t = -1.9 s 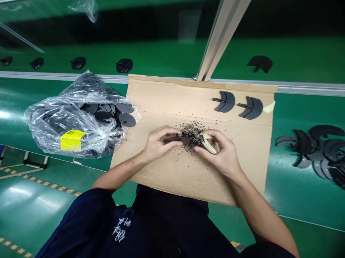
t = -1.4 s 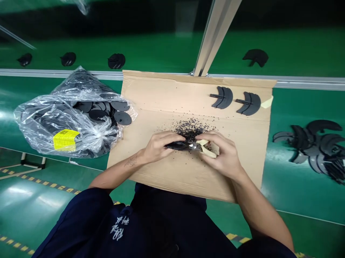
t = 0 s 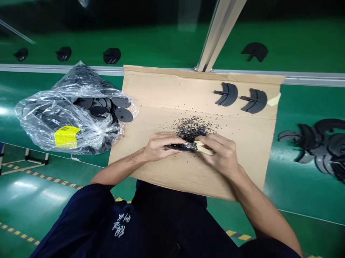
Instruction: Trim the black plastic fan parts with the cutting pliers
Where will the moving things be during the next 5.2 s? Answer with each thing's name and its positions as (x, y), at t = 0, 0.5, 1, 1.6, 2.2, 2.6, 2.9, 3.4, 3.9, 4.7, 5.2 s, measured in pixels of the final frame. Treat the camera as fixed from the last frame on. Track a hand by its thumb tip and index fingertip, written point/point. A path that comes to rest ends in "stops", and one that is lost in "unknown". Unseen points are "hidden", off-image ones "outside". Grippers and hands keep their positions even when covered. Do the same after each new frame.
cream-handled cutting pliers: (201, 147) (214, 135) (229, 129) (230, 132) (227, 127) stops
black plastic fan part with disc fitted: (180, 147) (185, 134) (164, 58) (145, 57) stops
curved black plastic fan part: (256, 51) (256, 51) (256, 51) (256, 55) (209, 131) (219, 128) (203, 130) (197, 140) (193, 141) (193, 141) (186, 147)
black plastic disc: (124, 115) (124, 115) (124, 115) (124, 115) (124, 115) (127, 112) (137, 106) (180, 132) (182, 136) (186, 140) (179, 145)
left hand: (184, 151)/(187, 143) (188, 138)/(188, 130) (170, 56)/(167, 52) (260, 64)/(261, 58) (202, 135)/(207, 128) (124, 116)/(131, 108) (142, 109)/(143, 111) (182, 134)/(184, 125) (184, 137)/(185, 129) (184, 142)/(190, 137) (183, 147)/(188, 140)
right hand: (198, 142)/(194, 140) (212, 132)/(209, 125) (223, 127)/(229, 121) (223, 130)/(231, 122) (215, 136)/(213, 124) (207, 129)/(209, 121) (189, 135)/(191, 125) (188, 141)/(190, 136) (183, 142)/(188, 139) (187, 141)/(187, 139) (186, 147)/(182, 143)

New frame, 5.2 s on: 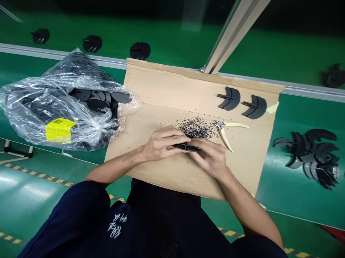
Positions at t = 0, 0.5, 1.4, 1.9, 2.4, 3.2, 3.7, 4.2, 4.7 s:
cream-handled cutting pliers: (227, 130) (227, 130) (227, 130) (227, 130) (227, 130) (227, 130) (227, 131) (210, 142) (206, 143)
curved black plastic fan part: (188, 148) (185, 149) (186, 149) (183, 151) (180, 150) (183, 148) (175, 139) (177, 138) (178, 138)
black plastic disc: (183, 146) (181, 147) (182, 148) (179, 150) (177, 148) (180, 147) (172, 139) (173, 136) (174, 136)
left hand: (187, 149)/(192, 141) (189, 153)/(191, 143) (187, 152)/(193, 145) (188, 155)/(192, 147) (185, 158)/(192, 148) (179, 147)/(191, 147) (185, 143)/(188, 136) (184, 140)/(186, 132) (184, 141)/(188, 133)
right hand: (189, 148)/(185, 144) (188, 151)/(185, 146) (187, 151)/(185, 147) (187, 152)/(184, 148) (185, 153)/(184, 151) (188, 150)/(187, 149) (224, 138)/(229, 121) (203, 140)/(200, 133) (199, 145)/(199, 134)

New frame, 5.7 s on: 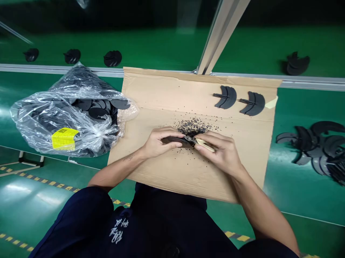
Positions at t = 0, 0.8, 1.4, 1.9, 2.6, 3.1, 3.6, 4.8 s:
cream-handled cutting pliers: (201, 143) (201, 145) (205, 143) (203, 145) (205, 141) (222, 131) (235, 136) (250, 133)
curved black plastic fan part: (176, 141) (179, 141) (184, 142) (184, 144) (184, 146) (182, 137) (150, 55) (129, 55)
curved black plastic fan part: (296, 64) (296, 64) (296, 64) (296, 64) (296, 64) (296, 64) (296, 64) outside
black plastic disc: (172, 140) (175, 141) (180, 142) (180, 144) (180, 146) (177, 138) (147, 55) (127, 55)
left hand: (183, 144)/(185, 137) (184, 145)/(181, 136) (181, 142)/(187, 136) (181, 145)/(188, 138) (184, 150)/(192, 138) (173, 124)/(182, 130) (148, 56)/(150, 48) (262, 72)/(266, 68)
right hand: (195, 143)/(193, 138) (193, 145)/(195, 138) (203, 141)/(196, 130) (199, 142)/(193, 133) (203, 137)/(198, 133) (218, 132)/(218, 125) (229, 133)/(228, 128) (234, 126)/(238, 122)

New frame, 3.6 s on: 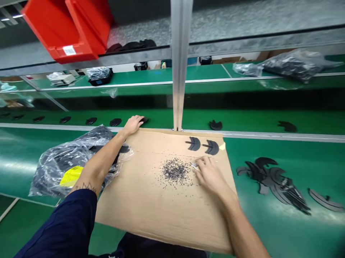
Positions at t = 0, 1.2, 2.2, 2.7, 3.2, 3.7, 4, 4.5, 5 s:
cream-handled cutting pliers: (198, 168) (202, 163) (186, 161) stops
curved black plastic fan part: (143, 120) (132, 120) stops
curved black plastic fan part: (216, 125) (206, 131) (173, 160) (167, 167) (165, 170) (164, 171) (164, 173) (164, 173) (168, 169)
black plastic disc: (142, 120) (130, 120) stops
black plastic disc: (124, 149) (124, 149) (123, 143) (156, 158) (157, 165) (161, 170) (162, 172) (162, 172) (167, 169)
left hand: (142, 121)/(144, 117) (200, 130)/(202, 128) (123, 142)/(124, 143) (158, 157)/(156, 157) (157, 163)/(152, 159) (162, 169)/(157, 165) (163, 172)/(157, 169) (163, 171)/(158, 167) (169, 182)/(164, 161)
right hand: (195, 166)/(195, 163) (194, 160)/(197, 157) (173, 157)/(176, 161) (168, 164)/(173, 170) (165, 170)/(170, 175) (164, 172)/(171, 178) (164, 172)/(172, 178) (163, 171)/(172, 178) (168, 167)/(176, 176)

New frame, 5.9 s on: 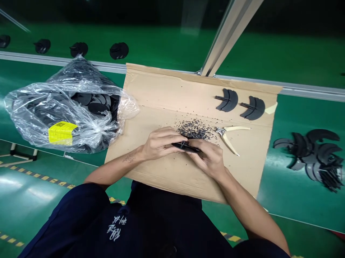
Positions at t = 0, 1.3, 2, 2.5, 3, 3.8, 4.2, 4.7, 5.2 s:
cream-handled cutting pliers: (229, 135) (229, 135) (229, 135) (229, 135) (229, 135) (209, 135) (202, 141) (201, 142) (207, 138)
curved black plastic fan part: (187, 147) (183, 156) (180, 165) (178, 171) (183, 147) (172, 134) (178, 136) (180, 138) (179, 139)
black plastic disc: (183, 145) (180, 157) (178, 166) (176, 172) (180, 147) (169, 134) (174, 135) (176, 138) (176, 139)
left hand: (185, 149)/(190, 140) (184, 156)/(188, 153) (183, 165)/(182, 161) (182, 171)/(179, 167) (188, 156)/(193, 144) (182, 139)/(185, 131) (182, 141)/(186, 131) (183, 144)/(188, 134) (184, 145)/(190, 134)
right hand: (187, 149)/(185, 146) (185, 156)/(183, 150) (186, 160)/(184, 156) (185, 166)/(184, 163) (192, 149)/(193, 144) (208, 137)/(202, 128) (196, 145)/(195, 130) (196, 145)/(194, 132) (201, 138)/(201, 127)

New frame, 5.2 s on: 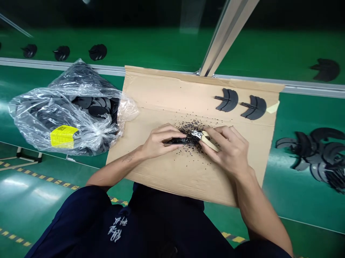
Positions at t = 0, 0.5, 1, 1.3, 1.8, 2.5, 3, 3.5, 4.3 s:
cream-handled cutting pliers: (206, 139) (208, 143) (208, 152) (205, 144) (204, 146) (216, 139) (224, 133) (228, 134) (228, 134)
curved black plastic fan part: (178, 140) (178, 140) (186, 143) (184, 143) (185, 146) (184, 149) (181, 145) (188, 145) (187, 145)
black plastic disc: (175, 140) (174, 139) (183, 142) (180, 142) (181, 146) (179, 148) (177, 145) stops
left hand: (184, 146)/(189, 135) (184, 142)/(182, 133) (182, 143)/(190, 138) (182, 144)/(189, 136) (182, 147)/(190, 140) (181, 146)/(189, 142) (181, 146)/(186, 140) (185, 150)/(182, 151) (183, 142)/(192, 132)
right hand: (200, 139)/(200, 128) (193, 145)/(199, 133) (198, 149)/(195, 140) (203, 141)/(198, 132) (199, 143)/(195, 134) (208, 138)/(207, 131) (211, 136)/(222, 120) (196, 147)/(195, 158) (197, 149)/(191, 142)

